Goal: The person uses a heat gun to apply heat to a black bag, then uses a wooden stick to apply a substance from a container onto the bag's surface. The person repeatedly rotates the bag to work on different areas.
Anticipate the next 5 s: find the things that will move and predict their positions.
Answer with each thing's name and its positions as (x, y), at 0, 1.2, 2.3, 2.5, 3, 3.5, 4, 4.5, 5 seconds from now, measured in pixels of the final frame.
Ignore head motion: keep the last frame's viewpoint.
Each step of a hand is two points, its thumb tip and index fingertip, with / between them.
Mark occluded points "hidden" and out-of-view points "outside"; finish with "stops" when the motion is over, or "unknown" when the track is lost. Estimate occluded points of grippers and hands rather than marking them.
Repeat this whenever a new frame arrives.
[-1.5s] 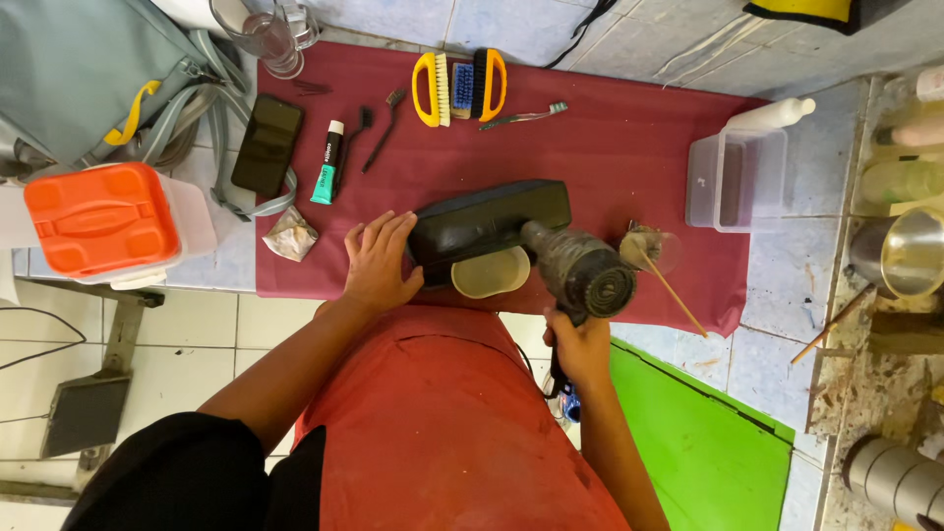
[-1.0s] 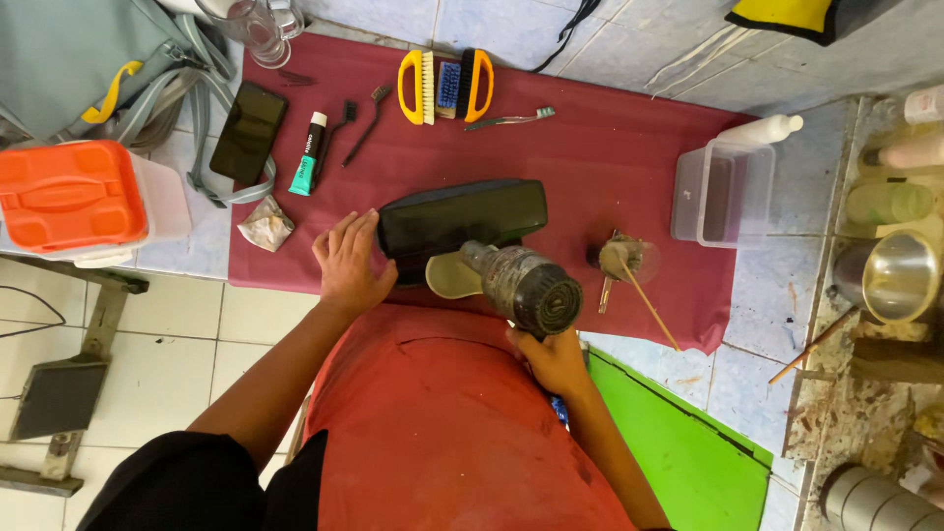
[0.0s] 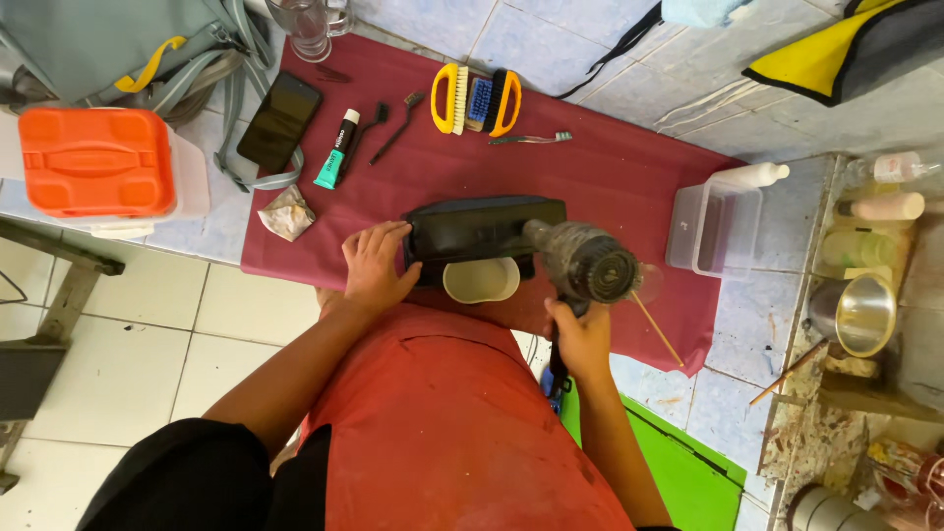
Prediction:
black leather bag: (481, 233) (495, 225) (492, 213) (492, 215) (493, 215) (487, 235) (487, 245) stops
worn heat gun: (584, 261) (593, 330) (689, 312) (685, 312) (677, 310) stops
small oval plastic tub: (481, 280) (481, 280) (481, 280) (481, 280) (482, 278) (571, 307) (623, 181) (600, 198) (606, 205)
left hand: (419, 274)/(412, 231) (419, 269)/(411, 219) (422, 251)/(422, 189) (421, 253)/(420, 193) (428, 259)/(417, 195) (426, 277)/(416, 218) (429, 298)/(421, 243) (431, 289)/(401, 233) (406, 213)/(420, 234)
right hand: (550, 307)/(550, 327) (550, 357)/(547, 371) (658, 321)/(678, 336) (652, 325)/(675, 339) (503, 286)/(511, 290) (571, 335)/(582, 327) (623, 205)/(615, 213) (605, 210)/(586, 232) (561, 217)/(544, 236)

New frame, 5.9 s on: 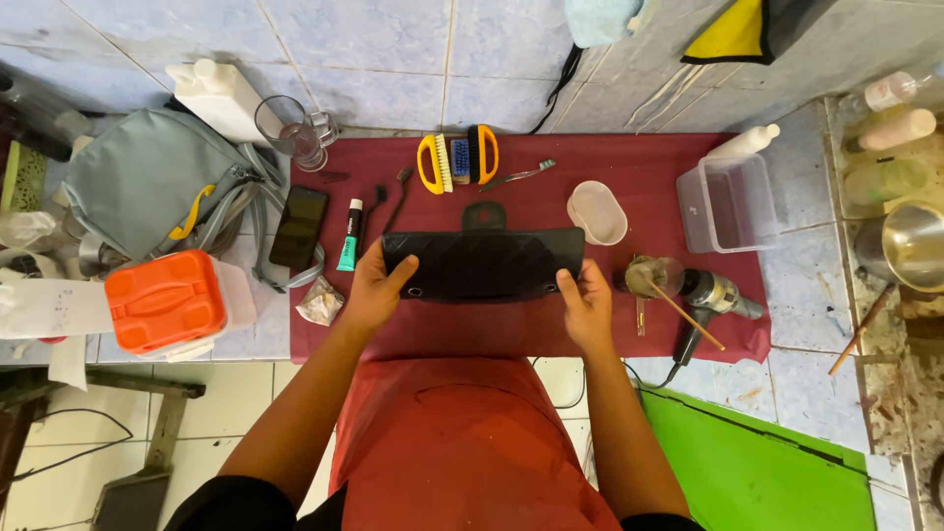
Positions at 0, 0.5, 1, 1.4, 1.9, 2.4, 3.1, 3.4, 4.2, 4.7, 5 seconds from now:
black leather bag: (482, 263) (492, 267) (490, 289) (498, 310) (493, 302) (490, 232) (490, 169) (491, 157) (504, 196) (486, 241) (495, 225)
left hand: (417, 265)/(414, 257) (433, 286)/(433, 282) (450, 370)/(470, 352) (470, 396)/(483, 385) (465, 368)/(453, 340) (431, 308)/(424, 272) (379, 273)/(378, 240) (375, 267)/(375, 234) (492, 275)/(525, 237) (520, 316)/(531, 276) (532, 293)/(543, 258)
right hand: (566, 280)/(565, 279) (566, 237)/(559, 239) (574, 287)/(572, 263) (592, 309)/(583, 279) (585, 319)/(580, 275) (606, 273)/(609, 217) (614, 228)/(631, 156) (613, 219)/(630, 143) (615, 216)/(612, 146) (663, 244)/(610, 219) (630, 334)/(660, 339)

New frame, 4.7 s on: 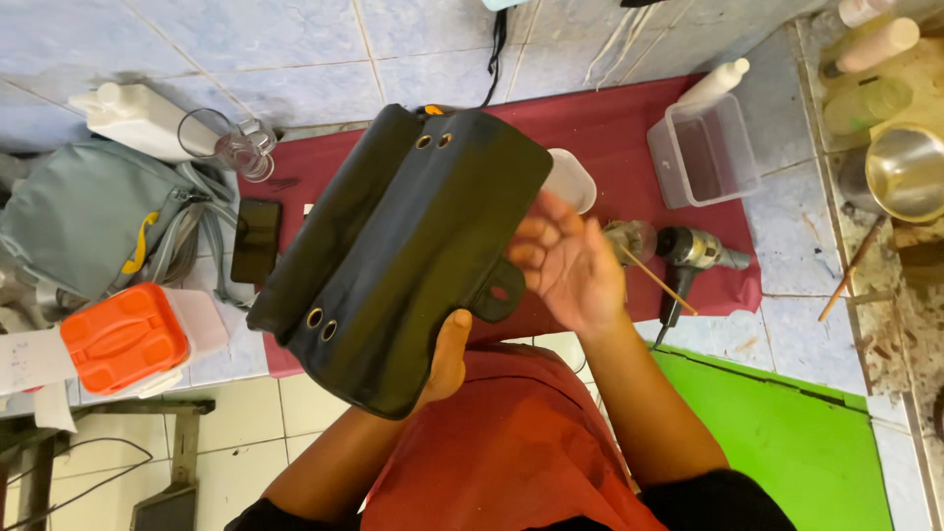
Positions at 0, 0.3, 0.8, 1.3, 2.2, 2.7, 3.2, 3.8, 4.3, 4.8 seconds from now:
black leather bag: (401, 254) (406, 236) (440, 196) (465, 192) (499, 189) (504, 189) (508, 182) (507, 178) (513, 182) (514, 189)
long wooden brush stick: (658, 280) (658, 280) (654, 281) (658, 284) (740, 354) (731, 366) (768, 368) (764, 367) (746, 394) (752, 405)
left hand: (450, 327)/(454, 285) (459, 301)/(461, 265) (449, 252)/(452, 230) (469, 247)/(471, 232) (559, 259)/(566, 253) (572, 276)/(575, 247) (588, 270)/(568, 231) (597, 281)/(598, 280) (602, 281)/(602, 282) (602, 289)/(599, 224)
right hand: (598, 229)/(544, 206) (603, 312)/(634, 313) (656, 275)/(638, 272) (667, 293)/(660, 277) (761, 373)/(755, 356) (773, 403)/(747, 390) (820, 437)/(807, 416) (816, 450)/(805, 416) (815, 473)/(793, 456) (820, 485)/(792, 464)

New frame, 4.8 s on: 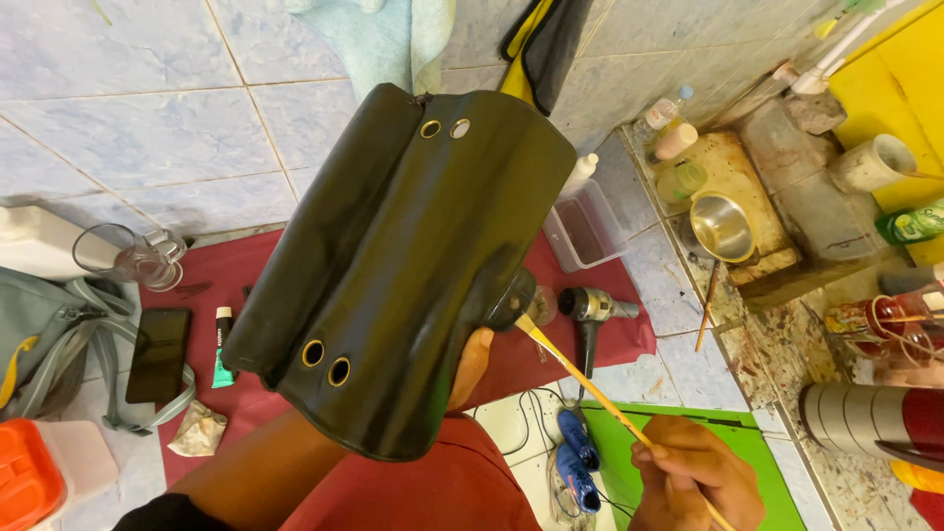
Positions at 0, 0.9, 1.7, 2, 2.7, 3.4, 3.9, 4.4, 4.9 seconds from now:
long wooden brush stick: (627, 422) (644, 417) (640, 402) (623, 427) (651, 413) (620, 427) (638, 408) (622, 429) (676, 418)
left hand: (486, 342)/(473, 288) (483, 345)/(473, 340) (479, 340)/(482, 346) (479, 336)/(466, 290) (480, 338)/(481, 340) (480, 332)/(483, 315) (477, 342)/(471, 341) (468, 309)/(464, 299) (465, 327)/(446, 295)
right hand: (672, 472)/(654, 461) (677, 445)/(660, 440) (670, 429)/(650, 418) (656, 448)/(636, 450) (680, 442)/(669, 434) (661, 468)/(637, 456) (669, 438)/(650, 425) (658, 461)/(641, 448) (670, 410)/(663, 406)

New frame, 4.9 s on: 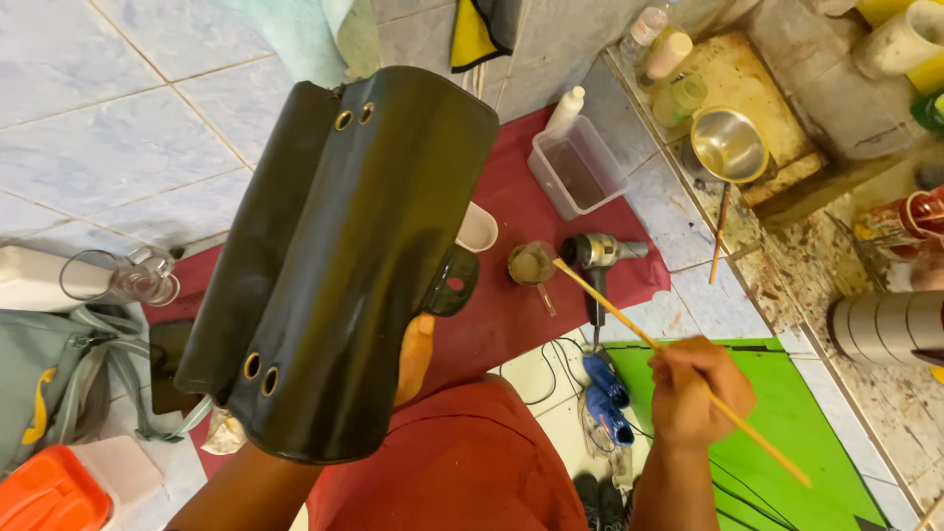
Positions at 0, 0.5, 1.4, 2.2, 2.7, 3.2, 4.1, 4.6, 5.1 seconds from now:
black leather bag: (342, 263) (340, 267) (355, 299) (391, 234) (399, 248) (379, 286) (348, 283) (340, 290) (318, 265)
worn heat gun: (596, 252) (596, 252) (596, 252) (596, 252) (596, 252) (596, 252) (597, 258) (607, 261) (835, 380)
long wooden brush stick: (680, 370) (567, 276) hidden hidden hidden (568, 291) stops
left hand: (426, 316)/(397, 286) (449, 331)/(409, 290) (410, 348)/(379, 282) (395, 520)/(426, 418) (281, 517)/outside (341, 429)/(344, 340) (358, 394)/(348, 338) (358, 390)/(362, 354) (336, 381)/(348, 363)
right hand: (672, 364)/(664, 361) (565, 283)/(562, 277) (523, 228)/(456, 238) (521, 172)/(471, 150) (523, 187)/(474, 169) (497, 215)/(448, 207) (582, 300)/(617, 301) (609, 300)/(629, 295) (764, 476)/(748, 434)

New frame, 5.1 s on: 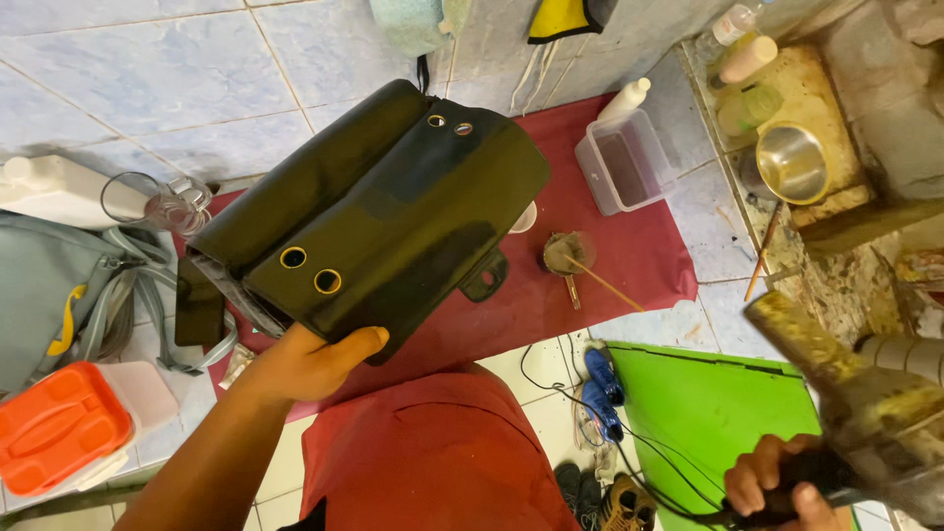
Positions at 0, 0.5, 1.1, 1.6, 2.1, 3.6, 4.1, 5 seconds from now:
black leather bag: (376, 221) (370, 219) (332, 223) (331, 229) (346, 218) (331, 228) (304, 241) (301, 242)
worn heat gun: (870, 413) (661, 425) (623, 366) (619, 337) (630, 332) (586, 439) (586, 418) (609, 333)
left hand: (380, 341)/(393, 325) (374, 346)/(383, 319) (360, 341)/(367, 316) (371, 342)/(377, 318) (391, 336)/(394, 313) (327, 360)/(322, 351) (314, 380)/(299, 371) (353, 367)/(344, 349)
right hand: (799, 496)/(788, 454) (595, 484)/(583, 489) (558, 459)/(564, 458) (578, 433)/(584, 438) (591, 408)/(597, 382) outside/(517, 519) (532, 525)/(519, 485) (594, 435)/(596, 413)

